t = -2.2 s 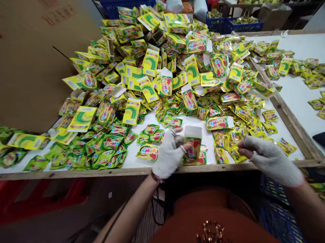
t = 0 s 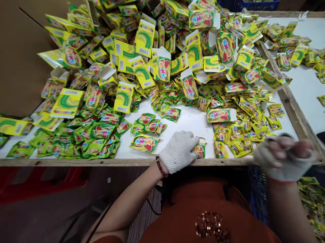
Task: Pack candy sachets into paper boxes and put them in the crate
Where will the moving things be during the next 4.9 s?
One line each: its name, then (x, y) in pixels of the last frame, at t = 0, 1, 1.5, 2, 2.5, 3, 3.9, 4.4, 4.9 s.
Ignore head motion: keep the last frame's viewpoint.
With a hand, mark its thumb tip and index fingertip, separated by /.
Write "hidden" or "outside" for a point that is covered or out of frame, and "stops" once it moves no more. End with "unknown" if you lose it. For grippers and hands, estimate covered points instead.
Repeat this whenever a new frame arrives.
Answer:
yellow-green candy box: (198, 151) (198, 147) (198, 148) (206, 147) hidden hidden hidden hidden hidden
yellow-green candy box: (145, 143) (145, 143) (145, 143) (145, 143) (150, 150) (198, 145) (199, 148) (198, 149) hidden
left hand: (199, 152)/(195, 145) (195, 142)/(195, 132) (195, 141)/(199, 138) (185, 152)/(191, 138) (150, 149)/(153, 146) (193, 144)/(193, 137) (194, 136)/(193, 138) (190, 149)/(198, 139) (206, 136)/(206, 136)
right hand: (287, 140)/(261, 145) (203, 140)/(201, 137) (201, 140)/(199, 143) (213, 145)/(206, 141) unknown

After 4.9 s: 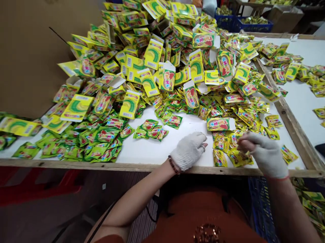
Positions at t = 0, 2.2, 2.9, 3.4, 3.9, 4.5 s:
yellow-green candy box: (219, 124) (219, 124) (217, 134) (213, 137) stops
bunch of candy sachets: hidden (231, 142) (243, 132) (240, 129) (228, 135) (227, 133)
left hand: (206, 144)/(206, 143) (235, 145)/(222, 149) (214, 141)/(213, 128) (212, 143)/(209, 132) (214, 144)/(210, 133) (215, 142)/(210, 130)
right hand: (239, 148)/(237, 142) (228, 146)/(226, 139) (242, 128)/(239, 125) (236, 127)/(235, 125) (227, 136)/(224, 133) (225, 135)/(220, 134)

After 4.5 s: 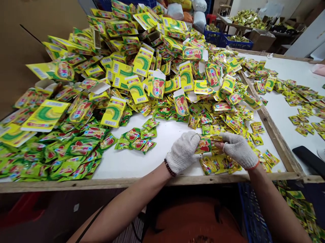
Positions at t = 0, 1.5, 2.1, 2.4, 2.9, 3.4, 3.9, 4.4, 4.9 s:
yellow-green candy box: (204, 145) (181, 163) stops
yellow-green candy box: (181, 104) (181, 104) (181, 104) (181, 104) (181, 104) (181, 104) (181, 104) (180, 100) (190, 132)
bunch of candy sachets: hidden hidden hidden (214, 132) (208, 134) (208, 127) (207, 133) (208, 131) (216, 127)
left hand: (205, 150)/(200, 137) (190, 127)/(193, 126) (200, 133)/(198, 132) (206, 138)/(204, 134) (208, 138)/(205, 138) (207, 129)/(201, 128) (208, 132)/(203, 134) (193, 106)/(181, 99) (191, 134)/(191, 121)
right hand: (214, 143)/(210, 141) (218, 132)/(215, 127) (221, 126)/(223, 128) (217, 131)/(222, 134) (211, 134)/(215, 138) (211, 129)/(217, 127) (209, 131)/(211, 130) (206, 132)/(204, 125) (214, 125)/(212, 121)

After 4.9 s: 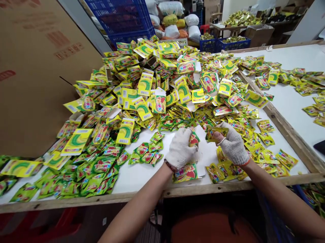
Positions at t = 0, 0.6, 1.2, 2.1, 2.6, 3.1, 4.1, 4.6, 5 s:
yellow-green candy box: (193, 140) (202, 144) (203, 147) (157, 167) (131, 179) stops
yellow-green candy box: (198, 96) (198, 96) (198, 96) (198, 96) (198, 96) (198, 96) (200, 97) (191, 125) (199, 136)
bunch of candy sachets: (216, 134) (209, 139) hidden hidden hidden hidden hidden hidden hidden
bunch of candy sachets: hidden hidden hidden hidden (205, 128) (197, 136) (220, 116) (201, 137) (210, 133)
left hand: (194, 142)/(193, 129) (199, 150)/(201, 136) (202, 150)/(203, 135) (168, 164)/(167, 152) (194, 138)/(191, 138) (197, 133)/(192, 138) (194, 101)/(199, 100) (201, 130)/(191, 124) (198, 142)/(194, 133)
right hand: (213, 132)/(211, 127) (209, 143)/(209, 142) (208, 152)/(205, 156) (207, 126)/(212, 124) (206, 128)/(212, 127) (204, 138)/(207, 138) (218, 126)/(211, 121) (201, 145)/(195, 145) (211, 129)/(210, 130)

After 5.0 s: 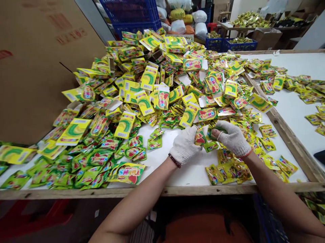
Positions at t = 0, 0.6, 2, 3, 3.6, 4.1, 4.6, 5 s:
yellow-green candy box: (201, 136) (205, 143) (199, 148) (161, 170) stops
bunch of candy sachets: (213, 134) (213, 142) hidden hidden hidden hidden hidden hidden
bunch of candy sachets: hidden hidden hidden hidden (209, 141) (212, 135) (212, 135) (208, 140)
left hand: (200, 142)/(196, 132) (202, 146)/(202, 135) (197, 150)/(200, 136) (207, 129)/(207, 126) (199, 135)/(200, 135) (207, 144)/(203, 143) (206, 134)/(199, 129) (210, 142)/(207, 138)
right hand: (214, 130)/(214, 131) (210, 141)/(211, 142) (208, 156)/(199, 153) (215, 148)/(213, 143) (214, 142)/(215, 142) (216, 136)/(219, 135) (214, 139)/(217, 140) (209, 142)/(210, 138)

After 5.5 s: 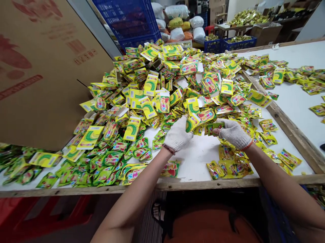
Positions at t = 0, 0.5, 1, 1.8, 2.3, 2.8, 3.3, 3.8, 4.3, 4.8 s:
yellow-green candy box: (192, 123) (199, 126) (200, 136) (204, 135) (184, 165) (180, 168) stops
yellow-green candy box: (206, 115) (206, 115) (206, 115) (206, 115) (206, 115) (206, 115) (206, 115) (206, 115) (206, 123) (211, 125)
bunch of candy sachets: hidden hidden hidden hidden hidden (217, 133) (203, 131) (204, 131) (227, 115) (236, 112)
left hand: (192, 131)/(189, 117) (203, 140)/(199, 122) (199, 142)/(200, 131) (202, 143)/(203, 130) (187, 174)/(184, 157) (189, 128)/(189, 124) (203, 134)/(201, 137) (204, 134)/(199, 131) (205, 116)/(209, 115) (207, 132)/(209, 124)
right hand: (211, 131)/(210, 128) (209, 125)/(214, 127) (210, 134)/(210, 133) (209, 142)/(208, 144) (224, 128)/(226, 131) (218, 142)/(217, 130) (203, 137)/(207, 133) (201, 138)/(203, 129) (221, 114)/(223, 114) (234, 107)/(235, 112)

